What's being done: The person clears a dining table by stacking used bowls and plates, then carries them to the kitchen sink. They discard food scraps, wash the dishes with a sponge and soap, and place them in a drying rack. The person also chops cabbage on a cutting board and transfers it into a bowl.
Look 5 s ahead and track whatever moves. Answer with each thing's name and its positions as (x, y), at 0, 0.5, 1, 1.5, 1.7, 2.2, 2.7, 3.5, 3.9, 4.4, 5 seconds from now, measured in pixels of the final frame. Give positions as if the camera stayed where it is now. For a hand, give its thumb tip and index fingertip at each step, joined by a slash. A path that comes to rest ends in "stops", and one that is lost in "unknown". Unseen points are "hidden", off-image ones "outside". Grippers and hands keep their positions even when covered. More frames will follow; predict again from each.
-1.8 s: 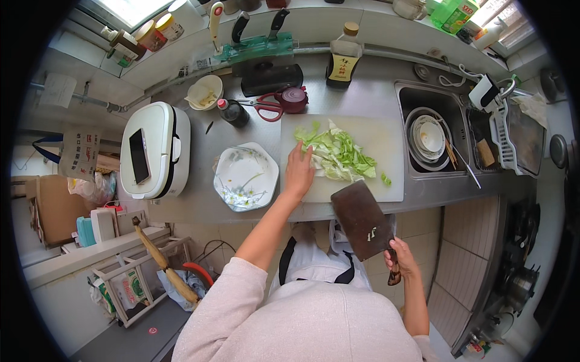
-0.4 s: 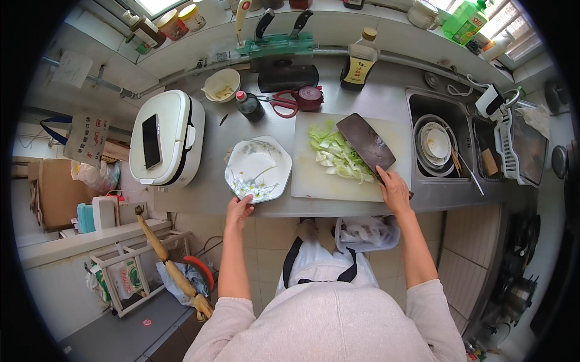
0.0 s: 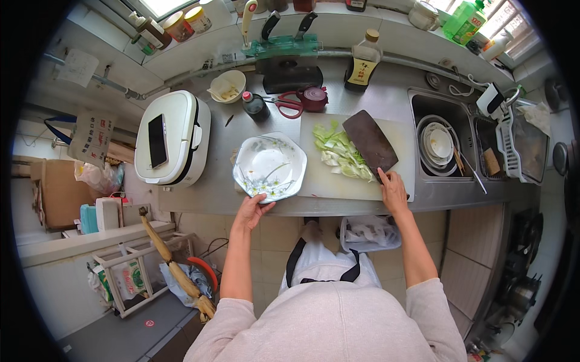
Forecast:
white floral hexagonal bowl: (269, 167) (385, 152) (418, 159) (374, 195) (365, 209) (353, 229) (356, 233) (321, 190) (289, 165) (278, 145) (277, 144)
beige cloth: (239, 186) (239, 186) (239, 186) (239, 186) (239, 186) (239, 186) (239, 186) (258, 163) (241, 183) (229, 194) (218, 174)
left hand: (264, 195)/(266, 190) (357, 178)/(359, 170) (390, 179)/(391, 173) (339, 212)/(341, 205) (330, 223)/(334, 215) (327, 240)/(331, 229) (332, 245)/(336, 232) (268, 180)/(269, 167) (231, 201)/(233, 196) (242, 216)/(241, 200) (237, 164)/(229, 154)
right hand: (383, 185)/(381, 168) (348, 183)/(354, 147) (388, 210)/(397, 181) (370, 221)/(384, 198) (349, 244)/(359, 223) (340, 256)/(354, 237) (375, 240)/(379, 236) (346, 209)/(342, 208) (313, 182)/(312, 183) (298, 163)/(297, 167) (301, 188)/(296, 191)

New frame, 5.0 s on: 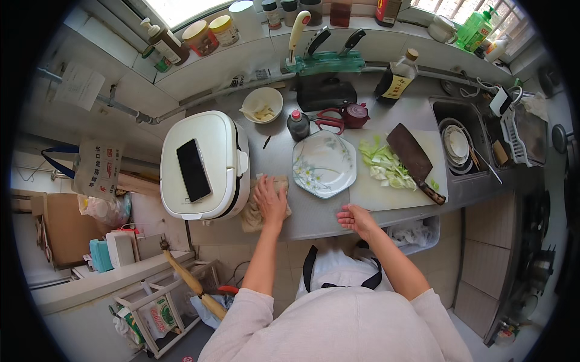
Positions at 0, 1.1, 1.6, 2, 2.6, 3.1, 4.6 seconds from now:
cleaver with wooden handle: (411, 157) (411, 157) (410, 157) (405, 157) (445, 209) (452, 222) (395, 231)
left hand: (280, 188)/(271, 178) (390, 208)/(389, 204) (399, 218)/(398, 212) (367, 195)/(363, 190) (362, 225)/(357, 221) (361, 202)/(358, 198) (379, 161)/(373, 141)
right hand: (349, 205)/(343, 208) (442, 218)/(433, 215) (432, 204)/(437, 195) (423, 188)/(424, 182) (451, 237)/(449, 241) (452, 251)/(450, 254) (416, 247)/(413, 255)

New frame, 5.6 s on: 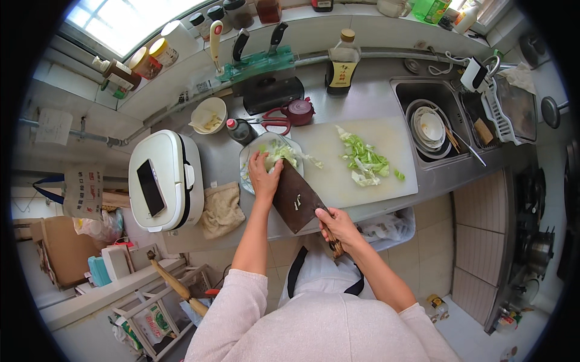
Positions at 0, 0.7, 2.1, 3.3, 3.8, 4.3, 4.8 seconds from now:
cleaver with wooden handle: (299, 201) (346, 216) (343, 216) (408, 224) (399, 201) (329, 201) (380, 203)
chopped cabbage: (280, 154) (269, 163) stops
left hand: (278, 163)/(265, 154) (297, 161)/(301, 157) (336, 175)/(326, 166) (357, 157)/(360, 152) (390, 175)/(386, 164) (301, 168)/(296, 159) (322, 170)/(323, 160)
right hand: (318, 210)/(322, 221) (370, 238)/(370, 246) (361, 226)/(363, 235) (429, 242)/(423, 251) (419, 201)/(417, 212) (354, 202)/(358, 211) (408, 224)/(403, 231)

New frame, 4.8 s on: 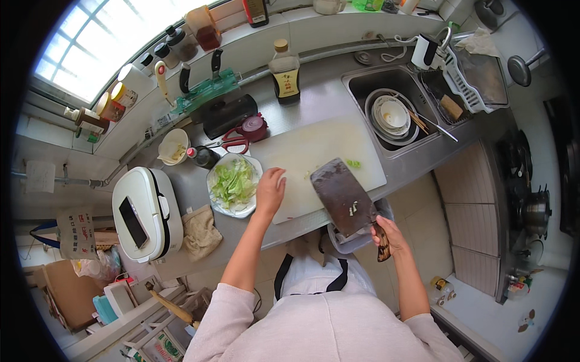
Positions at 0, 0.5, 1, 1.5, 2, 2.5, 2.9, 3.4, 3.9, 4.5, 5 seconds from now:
cleaver with wooden handle: (346, 201) (378, 188) (350, 196) (277, 192) (315, 169) (303, 167) stops
left hand: (282, 180)/(281, 170) (324, 172)/(323, 170) (324, 177)/(324, 174) (234, 191)/(232, 183) (250, 208)/(247, 194) (296, 190)/(297, 179) (413, 200)/(424, 200) (438, 170)/(447, 174) (423, 129)/(428, 132) (404, 127)/(404, 129) (420, 110)/(419, 113)
right hand: (378, 216)/(376, 224) (394, 212)/(389, 220) (373, 218)/(370, 226) (303, 212)/(306, 219) (327, 206)/(327, 194) (318, 200)/(322, 189) (412, 211)/(419, 195) (448, 189)/(453, 175) (455, 149)/(452, 141) (426, 102)/(421, 95) (432, 91)/(431, 93)

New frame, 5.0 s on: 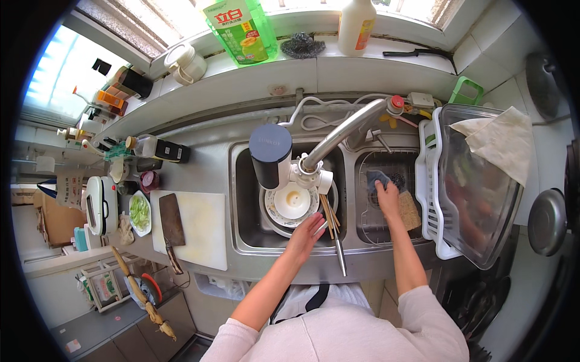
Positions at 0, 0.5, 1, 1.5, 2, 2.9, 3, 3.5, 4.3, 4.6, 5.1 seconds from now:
gray dish scrubbing cloth: (382, 182) (294, 197) (299, 191) hidden hidden (309, 188) (306, 185) (310, 192) (372, 150) (344, 174) (267, 87)
left hand: (311, 215)/(319, 214) (285, 197)/(292, 194) (299, 198)/(300, 186) (308, 181)/(310, 180) (315, 189)/(312, 178) (285, 218)/(284, 209) (285, 213)/(286, 205) (295, 187)/(308, 187) (294, 218)/(301, 206) (288, 215)/(295, 199) (226, 105)/(241, 100)
right hand: (378, 182)/(379, 182) (389, 149)/(390, 147) (348, 170)/(350, 167) (310, 186)/(295, 179) (315, 179)/(303, 177) (310, 174)/(305, 173) (308, 174)/(306, 169) (314, 172)/(313, 177) (369, 154)/(369, 150) (335, 173)/(342, 178) (256, 76)/(250, 74)

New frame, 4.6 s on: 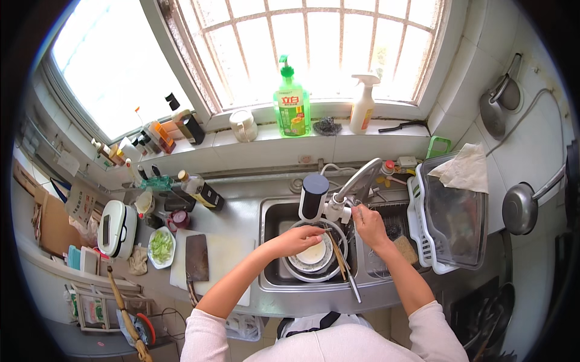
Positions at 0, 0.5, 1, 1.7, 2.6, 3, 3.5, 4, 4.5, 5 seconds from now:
gray dish scrubbing cloth: (357, 212) (317, 150) (288, 96) (284, 90) (279, 191) (272, 230) (280, 243) (286, 254) (299, 265) (302, 265)
left hand: (321, 239)/(323, 232) (296, 156)/(301, 156) (270, 76)/(284, 57) (272, 75)/(284, 60) (262, 166)/(284, 163) (268, 231)/(282, 218) (268, 244)/(282, 231) (279, 250)/(295, 239) (291, 260)/(307, 255) (286, 262)/(298, 257)
right hand: (352, 209)/(356, 215) (314, 142)/(307, 141) (288, 86)/(287, 85) (294, 78)/(285, 78) (282, 182)/(280, 176) (275, 220)/(273, 204) (278, 248)/(277, 235) (289, 248)/(290, 234) (298, 252)/(298, 244) (287, 267)/(287, 254)

